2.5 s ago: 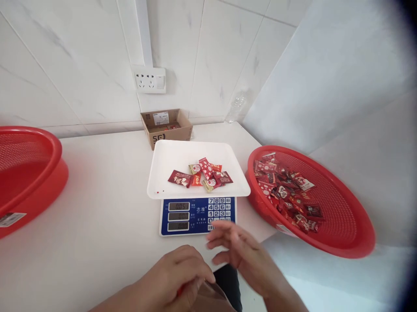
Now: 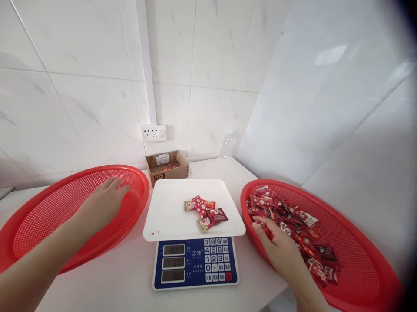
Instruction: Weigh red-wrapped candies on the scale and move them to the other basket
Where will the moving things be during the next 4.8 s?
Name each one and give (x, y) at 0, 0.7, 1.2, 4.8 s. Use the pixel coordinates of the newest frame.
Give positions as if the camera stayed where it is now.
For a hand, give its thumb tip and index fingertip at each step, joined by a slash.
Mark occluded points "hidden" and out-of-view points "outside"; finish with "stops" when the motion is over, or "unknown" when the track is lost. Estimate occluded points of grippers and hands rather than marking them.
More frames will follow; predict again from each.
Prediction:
red polka-dot candy: (199, 205) (195, 208) hidden (113, 200)
left hand: (120, 195)/(136, 195) (193, 209)/(196, 205) (156, 200)/(159, 185) (190, 270)/(195, 254)
right hand: (255, 223)/(252, 219) (255, 223)/(252, 219) (255, 224)/(253, 219) (261, 213)/(255, 208)

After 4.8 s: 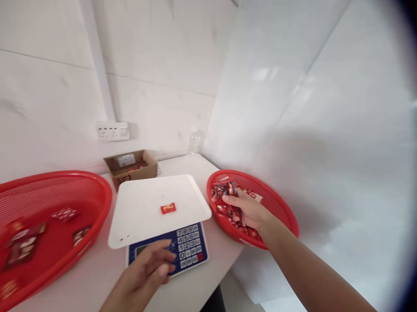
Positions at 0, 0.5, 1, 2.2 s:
handful of red candies: (228, 192) (175, 221) (186, 210) (181, 200)
maroon candy packet: hidden (156, 230) (142, 218) (152, 213)
left hand: (163, 261)/(167, 246) (160, 229)/(161, 226) (141, 218)/(144, 210) (154, 224)/(160, 219)
right hand: (220, 196)/(216, 193) (165, 225)/(164, 214) (180, 209)/(179, 203) (175, 201)/(175, 202)

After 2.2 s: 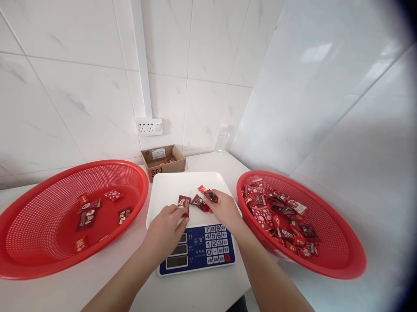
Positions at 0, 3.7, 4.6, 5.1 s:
dark red and black candy: hidden (266, 184) (210, 218) (195, 217)
right hand: (205, 196)/(204, 197) (268, 187)/(263, 186) (215, 215)/(209, 210) (203, 207)/(199, 203)

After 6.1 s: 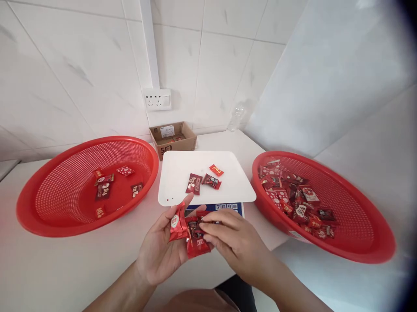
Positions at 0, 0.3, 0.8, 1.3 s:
handful of red candies: (194, 236) (198, 244) (198, 254) (199, 253)
red candy with round white logo: (177, 224) (187, 229) (185, 230) (209, 193)
left hand: (179, 208)/(189, 195) (185, 210)/(197, 201) (179, 209)/(202, 217) (205, 235)/(204, 228)
right hand: (210, 232)/(199, 228) (200, 248)/(194, 227) (199, 236)/(189, 240) (224, 198)/(217, 200)

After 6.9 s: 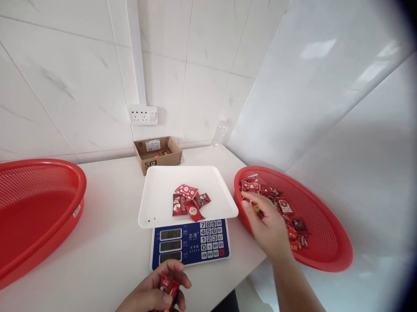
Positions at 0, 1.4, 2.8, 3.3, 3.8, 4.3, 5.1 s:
red plastic basket: (29, 217) (29, 217) outside (35, 218) (48, 209) stops
handful of red candies: (169, 288) hidden (251, 260) (248, 257) (246, 246) (244, 244) (242, 243)
left hand: (175, 303)/(183, 270) outside/(233, 276) (80, 253)/(79, 231) (107, 235)/(104, 215) (189, 211)/(185, 189) (195, 209)/(194, 185) (193, 202)/(183, 192)
right hand: (245, 202)/(240, 193) outside/(196, 275) (256, 245)/(245, 239) (250, 242)/(239, 238) (247, 234)/(238, 230) stops

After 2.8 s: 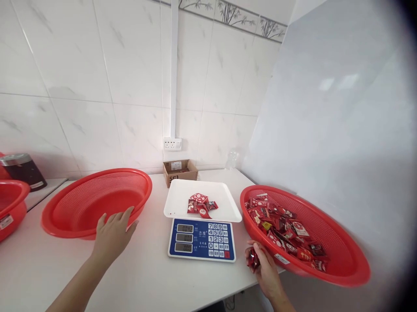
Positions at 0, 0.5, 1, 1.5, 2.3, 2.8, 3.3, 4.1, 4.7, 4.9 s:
red plastic basket: (99, 203) (117, 195) (122, 192) stops
handful of red candies: (253, 259) (250, 257) (249, 249) stops
maroon candy packet: (192, 206) (192, 206) hidden hidden hidden (188, 210) (170, 206) (138, 199) stops
black and red candy: (212, 205) (212, 205) (212, 205) (212, 205) (212, 205) (212, 205) (212, 205) (214, 201) (206, 193) (172, 177)
red candy with round white logo: (203, 211) (203, 211) (203, 211) (203, 211) (203, 211) (203, 211) (203, 211) (202, 210) (200, 208) (170, 193)
red polka-dot candy: (199, 198) (199, 198) (199, 198) (202, 199) (196, 203) (190, 198) (176, 198) (149, 199) (149, 199) hidden
left hand: (134, 219)/(133, 209) (148, 214)/(146, 204) (200, 207)/(199, 193) (205, 208)/(206, 193) (205, 205)/(197, 198) (192, 196)/(193, 193) (175, 184)/(173, 174) (214, 206)/(212, 200) (207, 198)/(205, 193) (176, 180)/(174, 177)
right hand: (254, 243)/(249, 244) (250, 242)/(244, 243) (250, 237)/(244, 238) (248, 236)/(243, 237) stops

